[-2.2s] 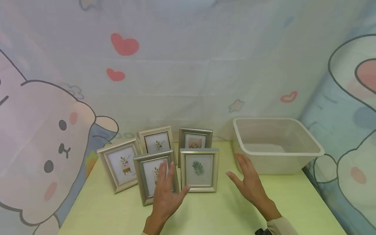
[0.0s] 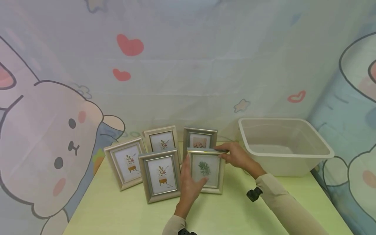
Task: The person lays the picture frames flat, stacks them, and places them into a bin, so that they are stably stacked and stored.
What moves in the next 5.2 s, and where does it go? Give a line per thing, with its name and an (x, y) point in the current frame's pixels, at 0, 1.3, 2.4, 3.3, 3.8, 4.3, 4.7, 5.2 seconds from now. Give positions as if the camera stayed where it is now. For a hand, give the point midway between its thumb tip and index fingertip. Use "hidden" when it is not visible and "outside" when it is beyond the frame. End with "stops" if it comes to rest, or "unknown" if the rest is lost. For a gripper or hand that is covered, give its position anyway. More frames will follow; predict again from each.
champagne picture frame with green leaf print: (205, 170) (216, 174) (216, 182) (216, 196) (218, 197) stops
left hand: (196, 162) (195, 175) (190, 181) (187, 180) (188, 176) (190, 174) (191, 178) (191, 177)
right hand: (213, 150) (227, 150) (232, 163) (230, 174) (234, 175) (236, 176) (237, 177) (238, 181)

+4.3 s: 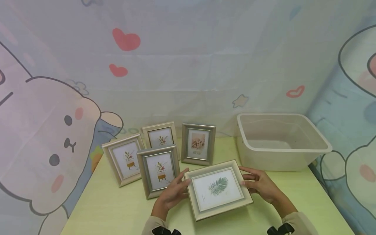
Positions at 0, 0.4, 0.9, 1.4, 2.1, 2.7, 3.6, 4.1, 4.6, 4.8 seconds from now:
champagne picture frame with green leaf print: (219, 189) (220, 192) (219, 192) (222, 195) (226, 201) (225, 202) (224, 203) (223, 203) stops
left hand: (188, 170) (190, 174) (189, 173) (193, 176) (198, 179) (198, 181) (197, 181) (195, 181) stops
right hand: (234, 171) (236, 173) (236, 177) (238, 182) (241, 189) (242, 192) (241, 193) (240, 193) stops

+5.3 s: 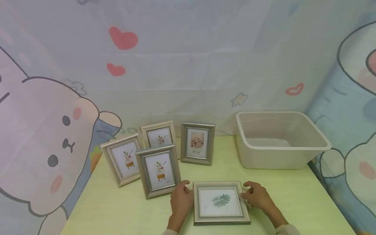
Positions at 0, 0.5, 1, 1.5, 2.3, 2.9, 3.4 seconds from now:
left hand: (190, 182) (163, 186) (142, 185) (145, 179) (149, 175) stops
right hand: (237, 186) (223, 165) (204, 156) (188, 149) (170, 147) (166, 147) (164, 146)

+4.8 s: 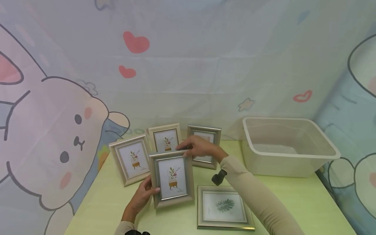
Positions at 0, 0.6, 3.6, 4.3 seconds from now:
silver picture frame with potted plant print: (172, 178) (181, 178) (193, 183) hidden
left hand: (160, 175) (166, 174) (173, 170) unknown
right hand: (179, 151) (192, 150) (215, 169) unknown

